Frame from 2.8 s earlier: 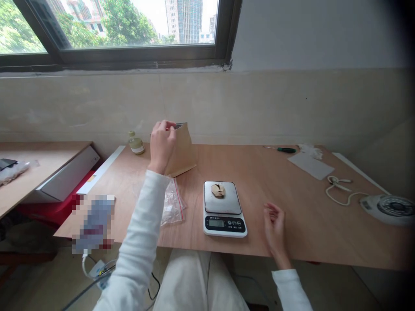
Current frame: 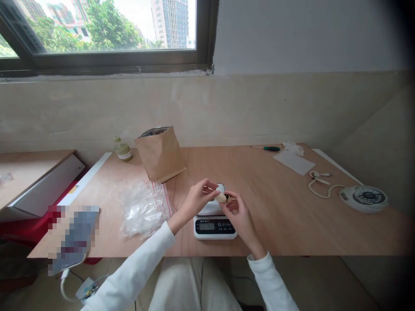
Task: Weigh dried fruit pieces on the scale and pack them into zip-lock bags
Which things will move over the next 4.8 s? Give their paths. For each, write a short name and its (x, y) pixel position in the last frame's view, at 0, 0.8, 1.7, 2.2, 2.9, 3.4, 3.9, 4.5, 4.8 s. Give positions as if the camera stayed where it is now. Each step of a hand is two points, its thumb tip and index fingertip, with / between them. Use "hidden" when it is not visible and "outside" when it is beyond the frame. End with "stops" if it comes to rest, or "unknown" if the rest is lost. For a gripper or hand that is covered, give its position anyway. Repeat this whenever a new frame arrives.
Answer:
oblong pale dried fruit peel: (222, 198) (222, 198) (241, 199) (220, 200) stops
dark brown dried fruit peel: hidden hidden hidden hidden hidden (171, 130) (206, 202) (203, 197) (203, 197)
pale dried fruit peel with dark edge: hidden hidden hidden hidden hidden (165, 138) (214, 205) (207, 202) (206, 201)
left hand: (218, 190)/(216, 188) (159, 139)/(164, 139) unknown
right hand: (223, 203)/(225, 193) (241, 211)/(240, 201) (238, 197)/(233, 191) (224, 194)/(222, 184) (248, 207)/(246, 200) (244, 205)/(241, 196) (212, 213)/(212, 200) (213, 197)/(213, 194) (213, 198)/(212, 194)

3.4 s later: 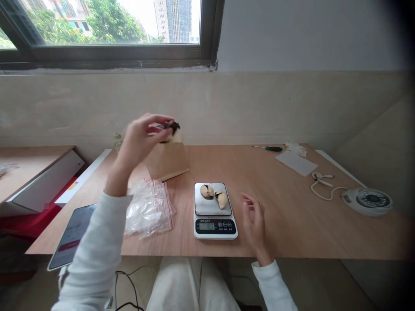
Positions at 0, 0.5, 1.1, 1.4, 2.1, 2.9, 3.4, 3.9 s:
dark brown dried fruit peel: (172, 127) (207, 201) (204, 197) (203, 197) (205, 196) (204, 196) (210, 205) (208, 204)
pale dried fruit peel with dark edge: (166, 135) (215, 205) (208, 202) (207, 201) (212, 202) (224, 204) (222, 181) (217, 185)
left hand: (172, 131)/(173, 122) (208, 203)/(205, 199) (204, 194)/(203, 194) (203, 193)/(200, 194) (207, 197)/(204, 197) (207, 200)/(206, 190) (211, 208)/(213, 199) (171, 205)/(176, 205)
right hand: (245, 205)/(243, 196) (213, 213)/(213, 200) (215, 197)/(213, 193) (214, 197)/(213, 193) (218, 200)/(217, 194) (226, 197)/(221, 189) (226, 179)/(226, 176) (234, 185)/(233, 182)

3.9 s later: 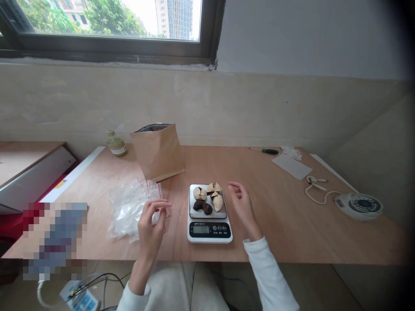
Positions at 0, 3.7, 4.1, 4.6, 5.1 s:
pale dried fruit peel with dark edge: (213, 187) (211, 187) (223, 181) (247, 211) (246, 212)
ragged tan dried fruit peel: hidden hidden (166, 129) (209, 183) (209, 190)
right hand: (231, 188)/(229, 184) (217, 185)/(218, 179) (229, 185)/(231, 184) (253, 213)/(253, 211) (253, 214)/(253, 208)

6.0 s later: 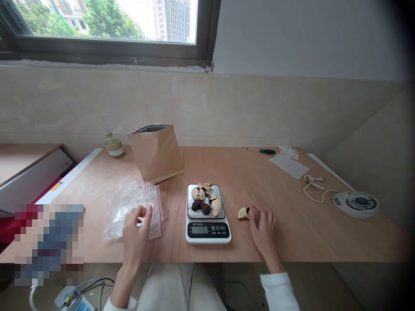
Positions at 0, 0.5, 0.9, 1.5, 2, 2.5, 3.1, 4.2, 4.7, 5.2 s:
oblong pale dried fruit peel: (215, 206) (215, 206) (215, 206) (215, 206) (215, 206) (215, 206) (217, 212) hidden (262, 210) (262, 210)
dark brown dried fruit peel: (201, 206) (201, 206) (200, 211) (244, 192) (242, 199) stops
pale dried fruit peel with dark edge: (244, 213) (241, 217) (241, 217) (241, 217) (241, 217) (241, 217) hidden (243, 213) (236, 206) (211, 205)
left hand: (152, 209)/(150, 219) (144, 221)/(142, 217) (140, 227)/(140, 222) (141, 225)/(142, 221) (159, 219)/(153, 220) (160, 219)/(154, 221) (162, 218)/(155, 222) stops
right hand: (251, 213)/(252, 207) (203, 211)/(206, 203) (202, 209)/(204, 207) (246, 193)/(249, 195) (211, 187)/(205, 182) (211, 191)/(209, 190) (221, 207)/(220, 197) (251, 213)/(248, 203) (235, 209)/(235, 201) (229, 202)/(226, 196)

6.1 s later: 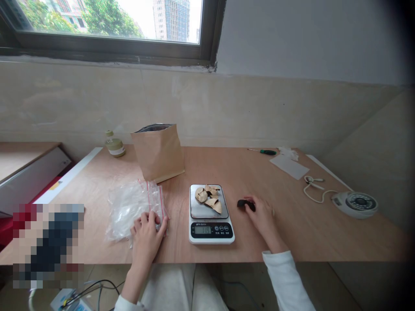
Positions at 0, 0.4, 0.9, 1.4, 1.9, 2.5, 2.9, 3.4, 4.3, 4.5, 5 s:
dark brown dried fruit peel: (246, 205) (206, 211) (202, 210) (202, 210) (202, 210) (202, 210) (202, 210) (202, 210) (202, 210) (202, 210) (207, 208)
pale dried fruit peel with dark edge: (213, 205) (213, 205) (213, 205) (213, 205) (213, 205) (213, 205) hidden hidden (191, 189) (170, 200) (172, 201)
clear zip-lock bag with red seal: hidden hidden hidden (141, 209) (144, 208) (161, 204) (157, 209) (177, 197) (174, 200) stops
left hand: (165, 219)/(158, 224) (165, 219)/(158, 225) (165, 219)/(158, 224) (165, 220)/(158, 224) (163, 219)/(159, 222) (174, 230)/(176, 234) (163, 226)/(164, 238) (156, 206)/(160, 215) (173, 200)/(173, 185) (166, 199)/(169, 190) (163, 203)/(168, 213)
right hand: (249, 204)/(245, 199) (211, 211)/(206, 209) (236, 213)/(230, 207) (255, 224)/(248, 222) (255, 225)/(248, 223) (198, 224)/(195, 216) (196, 214)/(195, 217) (209, 203)/(207, 207) (202, 194)/(202, 188) (205, 201)/(203, 196) (214, 207)/(213, 203)

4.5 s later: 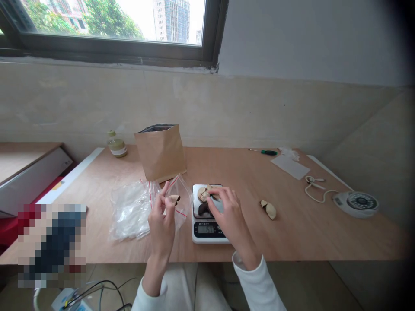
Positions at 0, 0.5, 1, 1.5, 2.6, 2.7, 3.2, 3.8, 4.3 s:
round pale dried fruit peel: (202, 194) (202, 194) (202, 196) (202, 197) (176, 198) (175, 198) (178, 201) hidden hidden
dark brown dried fruit peel: (204, 208) (212, 207) (180, 202) (174, 208) (176, 206) (175, 206) (177, 208) hidden hidden
ragged tan dried fruit peel: (214, 191) (214, 191) hidden hidden (213, 191) (213, 188) (195, 196) (193, 199) (183, 207)
left hand: (171, 198)/(173, 189) (168, 202)/(172, 212) (171, 204)/(176, 210) (167, 204)/(174, 206) (163, 202)/(167, 189) (163, 201)/(168, 189) (167, 203)/(174, 207) (169, 202)/(177, 207) (168, 208)/(175, 218)
right hand: (209, 200)/(207, 195) (217, 207)/(215, 202) (188, 202)/(185, 189) (204, 199)/(200, 194) (214, 194)/(213, 187) (212, 191)/(212, 184) (203, 193)/(197, 185) (202, 198)/(202, 189) (189, 201)/(188, 206)

